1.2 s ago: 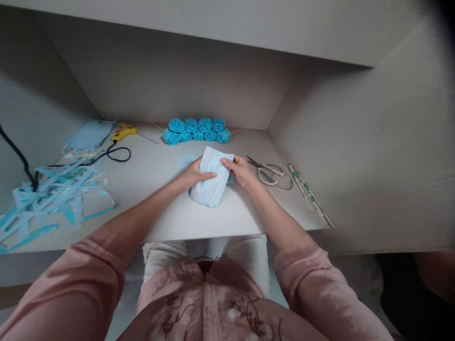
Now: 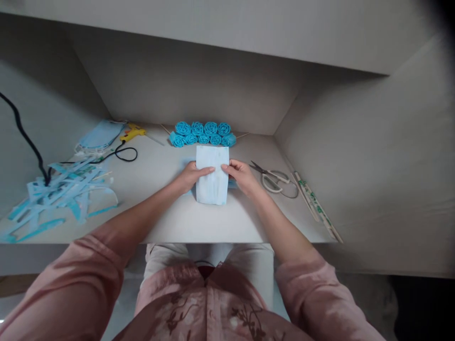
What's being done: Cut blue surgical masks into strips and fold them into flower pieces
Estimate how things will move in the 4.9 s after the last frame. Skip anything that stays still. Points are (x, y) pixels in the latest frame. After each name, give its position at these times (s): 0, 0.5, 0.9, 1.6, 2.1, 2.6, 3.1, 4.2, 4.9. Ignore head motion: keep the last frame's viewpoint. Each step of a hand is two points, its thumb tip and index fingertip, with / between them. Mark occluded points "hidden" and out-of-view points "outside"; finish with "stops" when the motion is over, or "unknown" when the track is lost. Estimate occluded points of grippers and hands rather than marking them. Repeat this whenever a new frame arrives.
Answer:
light blue surgical mask: (212, 174) (214, 169) (213, 173) (217, 174) (216, 174) (225, 166) (218, 151) (218, 155) (224, 157)
left hand: (216, 169)/(215, 167) (212, 163)/(212, 163) (213, 161)/(212, 167) (218, 171)/(212, 173) (213, 162)/(211, 169) (217, 171)/(214, 174) (209, 158)/(209, 161) (213, 164)/(212, 165) (213, 163)/(212, 167)
right hand: (222, 165)/(225, 170) (227, 155)/(230, 162) (220, 165)/(219, 164) (218, 169)/(217, 167) (224, 161)/(216, 163) (231, 156)/(230, 154) (222, 164)/(220, 161) stops

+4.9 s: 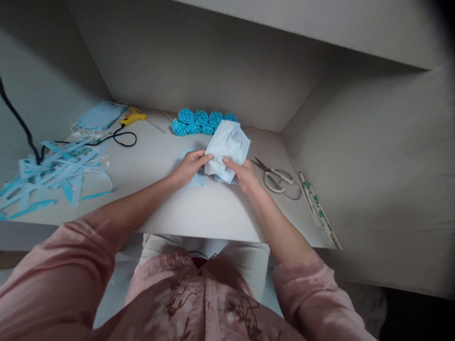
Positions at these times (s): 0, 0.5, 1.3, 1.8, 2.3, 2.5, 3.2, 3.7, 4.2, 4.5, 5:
light blue surgical mask: (227, 151) (222, 165) (222, 149) (219, 149) (219, 151) (220, 151) (222, 147) (204, 147) (213, 183) (224, 167) (223, 153)
left hand: (215, 156)/(213, 160) (216, 159)/(210, 163) (206, 145)/(207, 146) (203, 144)/(202, 143) (203, 143)/(204, 145) (203, 143)/(203, 147) (187, 128)/(204, 133) (204, 145)/(208, 143) (217, 178)/(221, 177) (215, 175)/(215, 177) (207, 147)/(206, 148)
right hand: (223, 158)/(223, 156) (245, 146)/(240, 142) (246, 145)/(245, 154) (246, 146)/(243, 154) (244, 148)/(247, 160) (245, 147)/(247, 160) (245, 147)/(247, 151) (227, 160)/(221, 158) (233, 157)/(224, 161) (242, 148)/(241, 153) (251, 144)/(248, 155)

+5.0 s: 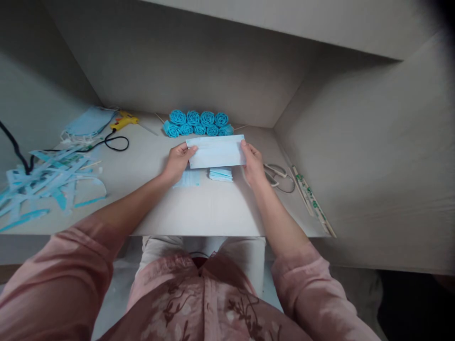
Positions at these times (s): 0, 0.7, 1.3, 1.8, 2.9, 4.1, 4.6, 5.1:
light blue surgical mask: (216, 152) (214, 159) (213, 170) (199, 146) (211, 149) (216, 150) (218, 153) (209, 170)
left hand: (199, 147)/(199, 147) (184, 135)/(209, 151) (210, 172)/(213, 166) (202, 151)/(202, 142) (198, 147)/(199, 145) (199, 147)/(201, 145) (186, 133)/(204, 141) (211, 171)/(212, 165)
right hand: (243, 141)/(241, 152) (239, 143)/(237, 152) (235, 146)/(220, 154) (220, 157)/(223, 158) (247, 139)/(233, 142) (237, 145)/(236, 145) (242, 142)/(240, 143) (233, 145)/(225, 145)

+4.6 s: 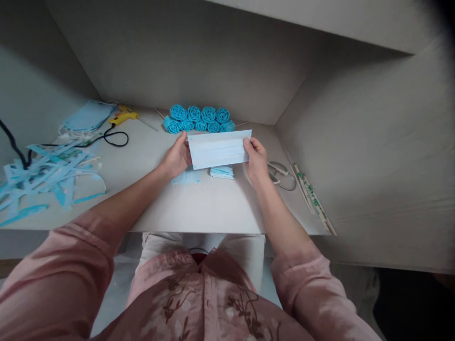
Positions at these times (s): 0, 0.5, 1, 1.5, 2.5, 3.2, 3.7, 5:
light blue surgical mask: (219, 150) (210, 167) (211, 159) (209, 159) (207, 169) (222, 147) (207, 172) (199, 149)
white-handled scissors: (274, 170) (274, 170) (274, 170) (274, 170) (274, 170) (274, 170) (274, 170) (237, 152)
left hand: (187, 129)/(205, 137) (212, 168)/(213, 162) (206, 151)/(209, 154) (204, 149)/(203, 156) (210, 173)/(205, 174) (202, 147)/(202, 154) (212, 177)/(215, 169) (205, 148)/(200, 147)
right hand: (244, 139)/(241, 140) (235, 141)/(226, 141) (226, 147)/(229, 153) (232, 141)/(228, 151) (221, 151)/(226, 163) (247, 137)/(245, 146) (222, 152)/(221, 158) (239, 157)/(229, 152)

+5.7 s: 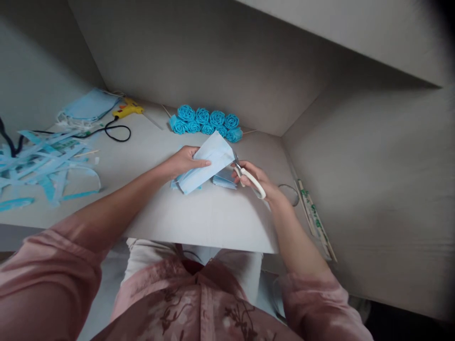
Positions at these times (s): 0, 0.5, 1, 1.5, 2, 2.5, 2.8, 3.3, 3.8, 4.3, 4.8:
light blue surgical mask: (206, 162) (206, 161) (206, 162) (206, 163) (206, 164) (207, 168) (207, 169) (207, 169) (206, 169) (205, 173) (204, 177)
left hand: (213, 164)/(209, 161) (213, 163)/(208, 160) (214, 162)/(209, 161) (213, 161)/(209, 161) (214, 163)/(209, 163) (216, 167)/(209, 167) (217, 168)/(210, 168) (216, 167)/(210, 168) (217, 167)/(210, 168) (216, 163)/(209, 167) (217, 168)/(211, 171)
right hand: (239, 178)/(234, 168) (240, 178)/(233, 169) (239, 178)/(233, 170) (239, 177)/(233, 170) (242, 179)/(233, 171) (240, 182)/(232, 175) stops

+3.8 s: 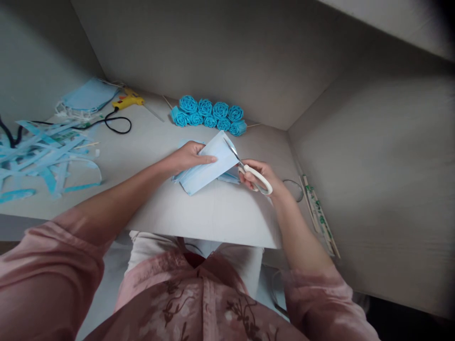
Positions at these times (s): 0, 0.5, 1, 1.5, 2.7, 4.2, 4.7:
light blue surgical mask: (209, 163) (208, 167) (207, 170) (208, 171) (205, 178) (203, 180) (224, 148)
white-handled scissors: (246, 168) (244, 169) (243, 171) (243, 170) (242, 173) (237, 173) (257, 157)
left hand: (220, 161)/(213, 162) (219, 156)/(212, 160) (220, 161)/(214, 165) (220, 161)/(215, 165) (218, 154)/(210, 163) (219, 157)/(211, 166) (213, 152)/(211, 151)
right hand: (244, 175)/(235, 169) (244, 176)/(235, 170) (240, 177)/(234, 171) (241, 177)/(233, 170) (239, 180)/(232, 174) (235, 179)/(228, 174) (252, 155)/(249, 156)

